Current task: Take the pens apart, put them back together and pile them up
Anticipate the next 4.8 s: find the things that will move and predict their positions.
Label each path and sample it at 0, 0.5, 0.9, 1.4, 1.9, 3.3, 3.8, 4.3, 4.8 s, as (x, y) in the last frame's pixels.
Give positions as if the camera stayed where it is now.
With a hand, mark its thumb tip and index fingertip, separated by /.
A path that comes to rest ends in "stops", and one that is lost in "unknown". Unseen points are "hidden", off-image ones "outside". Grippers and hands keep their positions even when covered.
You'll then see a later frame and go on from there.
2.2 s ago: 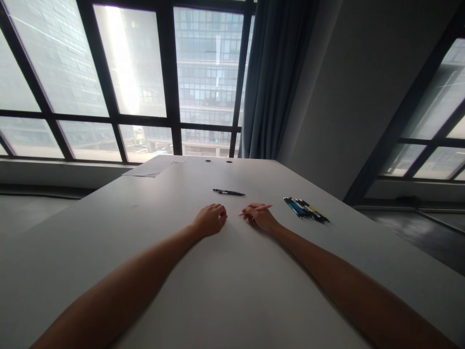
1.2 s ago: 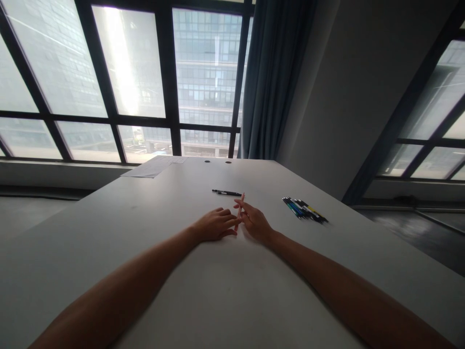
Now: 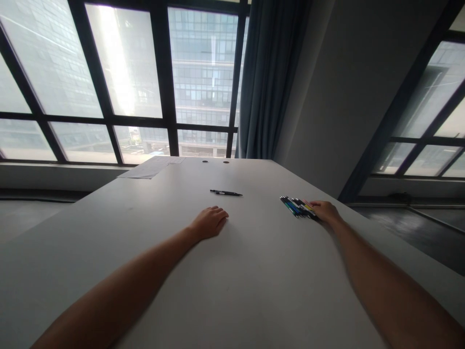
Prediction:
black pen: (230, 193) (230, 193) (229, 193) (219, 212) stops
left hand: (226, 220)/(228, 220) (223, 216)/(223, 217) (220, 214)/(221, 214) (223, 214)/(224, 209) stops
right hand: (308, 204)/(309, 206) (254, 197)/(252, 194) (242, 196)/(243, 197) (236, 206)/(235, 209) (233, 209)/(233, 220) (239, 213)/(237, 216) (234, 212)/(231, 215) (238, 214)/(236, 217) (232, 208)/(232, 212)

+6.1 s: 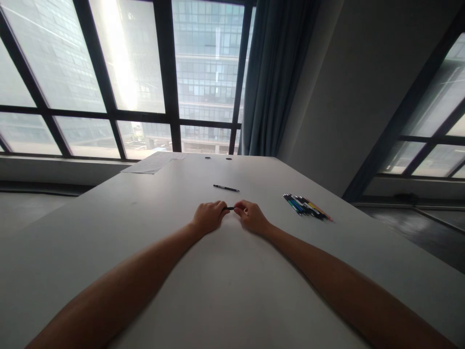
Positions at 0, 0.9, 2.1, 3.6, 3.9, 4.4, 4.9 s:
black pen: (222, 208) (218, 208) (218, 208) (212, 206) (208, 207) stops
small pen tip cone: (235, 207) (242, 206) (245, 201) hidden hidden (259, 203) (259, 203)
right hand: (235, 209)/(234, 209) (242, 207)/(240, 205) (244, 203)/(245, 201) (236, 209)/(234, 209) stops

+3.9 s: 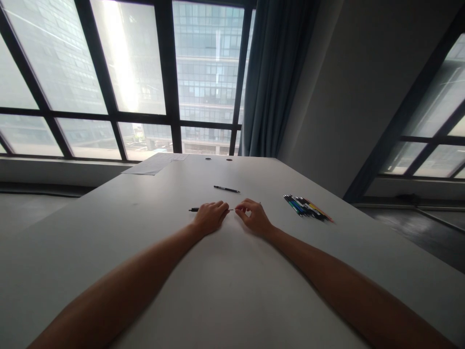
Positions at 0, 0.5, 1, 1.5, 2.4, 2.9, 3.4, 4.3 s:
small pen spring: (232, 209) (235, 211) (233, 210) (234, 210) (253, 205) hidden hidden hidden
right hand: (237, 210)/(235, 211) (236, 211)/(235, 211) (235, 211)/(233, 212) (236, 211)/(235, 212) (257, 205)/(256, 206) (233, 213)/(233, 212) (244, 206)/(242, 208) (247, 205)/(246, 207)

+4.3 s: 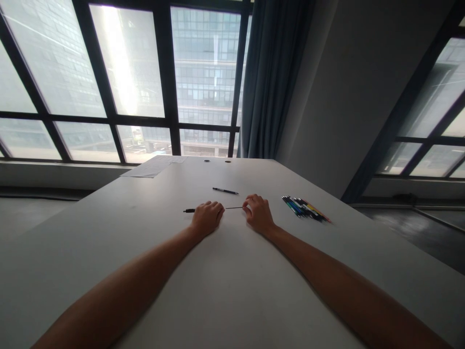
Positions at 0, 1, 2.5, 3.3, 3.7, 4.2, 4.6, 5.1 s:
black pen: (203, 210) (203, 209) (200, 210) (201, 206) (203, 206) (213, 203) (213, 208) (211, 210)
thin pen refill: (233, 207) (232, 208) (232, 209) (241, 205) (242, 208) stops
left hand: (224, 210)/(222, 212) (224, 209)/(222, 210) (221, 206)/(219, 204) (213, 211)/(220, 204) (213, 212)/(224, 201) (213, 217)/(232, 212) (210, 218)/(227, 211) (209, 214)/(222, 205)
right hand: (245, 207)/(244, 208) (242, 205)/(241, 208) (242, 211)/(242, 212) (248, 209)/(249, 210) (250, 210)/(250, 212) (250, 208)/(250, 208) (250, 207)/(250, 209) (265, 202)/(260, 199)

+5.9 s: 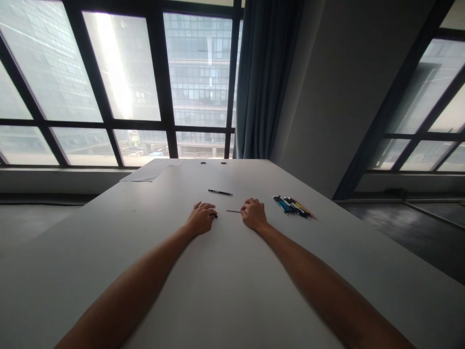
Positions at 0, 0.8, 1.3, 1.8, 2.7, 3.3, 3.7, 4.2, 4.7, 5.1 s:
thin pen refill: (235, 211) (230, 209) (227, 208) (225, 210) hidden hidden hidden hidden hidden hidden
small pen spring: hidden hidden hidden hidden hidden hidden hidden (241, 204) (234, 206) (228, 208)
right hand: (241, 210)/(242, 212) (239, 208)/(237, 210) (239, 209)/(235, 211) (232, 209)/(228, 208) (230, 211)/(227, 211) (231, 210)/(229, 204) (247, 206)/(248, 206) (244, 204)/(242, 205) (247, 197)/(246, 198) (234, 207)/(232, 209)

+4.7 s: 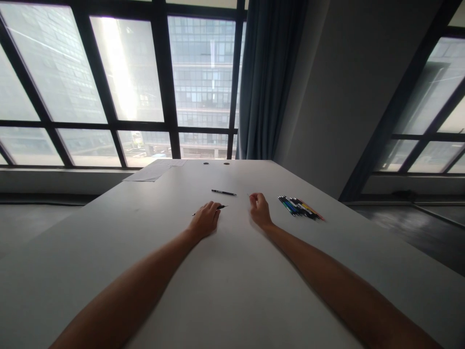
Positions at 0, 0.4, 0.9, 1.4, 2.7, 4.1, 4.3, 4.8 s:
small pen spring: (239, 206) (233, 208) (232, 209) (231, 209) (231, 212) hidden hidden hidden
left hand: (219, 211)/(222, 208) (222, 212)/(222, 212) (222, 212)/(222, 212) (223, 213)/(222, 212) (226, 216)/(226, 214) (212, 219)/(226, 205) stops
right hand: (252, 197)/(251, 198) (239, 207)/(237, 209) (237, 208)/(236, 211) (237, 208)/(236, 211) (234, 214)/(233, 213) (241, 207)/(237, 207) (239, 208)/(235, 207) (236, 210)/(233, 209)

